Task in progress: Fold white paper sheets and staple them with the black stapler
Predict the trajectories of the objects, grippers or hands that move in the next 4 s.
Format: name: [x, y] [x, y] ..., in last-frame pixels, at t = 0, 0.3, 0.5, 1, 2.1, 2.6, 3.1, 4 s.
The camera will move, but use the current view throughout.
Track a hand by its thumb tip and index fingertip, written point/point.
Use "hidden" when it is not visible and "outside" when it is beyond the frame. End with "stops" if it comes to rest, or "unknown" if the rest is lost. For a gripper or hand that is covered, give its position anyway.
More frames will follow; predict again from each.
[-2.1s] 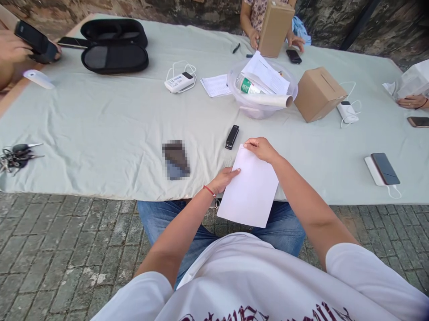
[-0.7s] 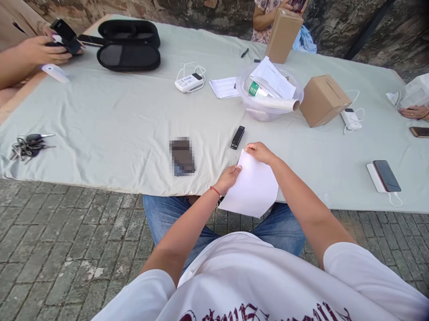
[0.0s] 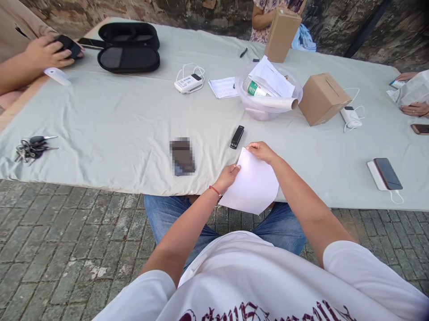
left hand: [244, 165]/[243, 172] [238, 156]/[237, 162] [236, 152]/[234, 157] [228, 152]/[230, 156] stops
right hand: [246, 148]/[249, 153] [244, 150]/[246, 155] [239, 150]/[241, 155] [268, 157]/[264, 157] [269, 159]/[269, 164] [270, 160]/[270, 164] [271, 158]/[268, 163] [270, 155]/[274, 165]

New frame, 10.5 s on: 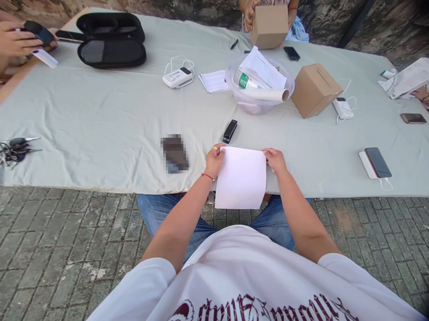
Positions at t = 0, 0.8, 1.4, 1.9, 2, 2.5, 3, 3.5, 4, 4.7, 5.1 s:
left hand: [225, 150]/[226, 147] [226, 150]/[225, 146] [228, 149]/[225, 150] [230, 149]/[226, 149] [230, 149]/[226, 150] [230, 149]/[226, 150] [230, 150]/[226, 151] [230, 149]/[218, 139] [228, 148]/[220, 138] [224, 157]/[223, 160] [224, 159]/[223, 162]

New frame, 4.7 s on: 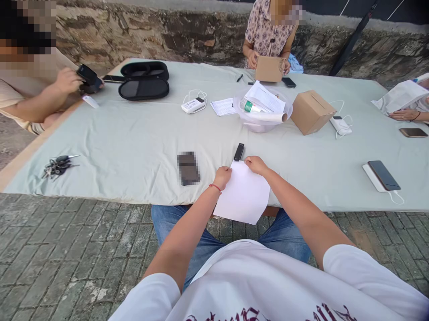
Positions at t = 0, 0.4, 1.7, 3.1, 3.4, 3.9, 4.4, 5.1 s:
stack of white paper sheets: [243, 193] [244, 193] [246, 192] [247, 194] [247, 193] [247, 194] [246, 195] [252, 199]
right hand: [246, 162]/[245, 166] [247, 152]/[247, 154] [232, 151]/[237, 144] [232, 152]/[236, 144] [232, 152]/[236, 144] [232, 151]/[236, 144] [233, 151]/[237, 145] [277, 211]/[272, 209]

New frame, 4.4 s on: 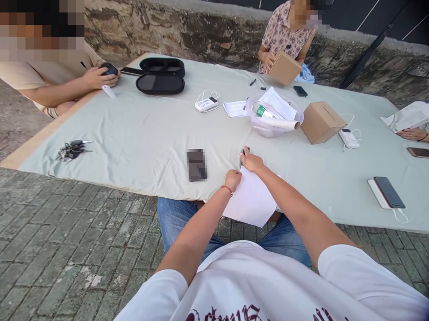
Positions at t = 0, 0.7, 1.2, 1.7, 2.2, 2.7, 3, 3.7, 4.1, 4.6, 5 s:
stack of white paper sheets: [251, 197] [257, 201] [262, 204] [257, 208] [281, 204] [269, 206] [269, 206] [269, 211] [275, 209] [269, 210] [262, 206]
right hand: [242, 153]/[246, 147] [280, 216]/[275, 214] [282, 218]/[273, 218] [278, 219]/[275, 218] [308, 216]/[304, 215] [292, 213]/[287, 208] [293, 214]/[289, 212] [287, 222]/[285, 216] [296, 218]/[293, 214] [296, 216]/[292, 216] [284, 212]/[277, 211]

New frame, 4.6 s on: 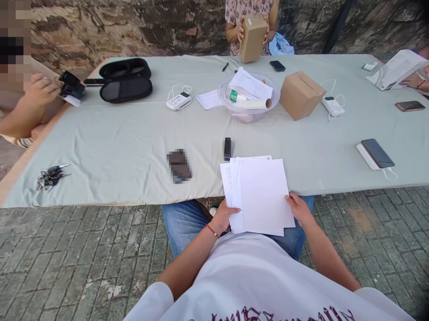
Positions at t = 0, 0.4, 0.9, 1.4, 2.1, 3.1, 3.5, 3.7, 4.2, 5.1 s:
stack of white paper sheets: [259, 196] [251, 194] [250, 199] [255, 199] [256, 202] [257, 202] [250, 200] [252, 199] [277, 174] [257, 201]
left hand: [243, 209]/[240, 197] [237, 198]/[240, 194] [237, 201]/[238, 195] [241, 201]/[245, 198] [244, 202]/[247, 199] [247, 202]/[249, 197] [240, 200]/[242, 197] [243, 200]/[244, 196] [242, 172]/[245, 165] [242, 191]/[243, 190]
right hand: [286, 196]/[284, 196] [273, 195]/[268, 195] [270, 199]/[264, 197] [270, 178]/[269, 172] [245, 162]/[244, 165] [236, 168]/[231, 166] [281, 195]/[281, 207] [275, 203]/[271, 204] [273, 177]/[270, 170] [273, 193]/[267, 192]

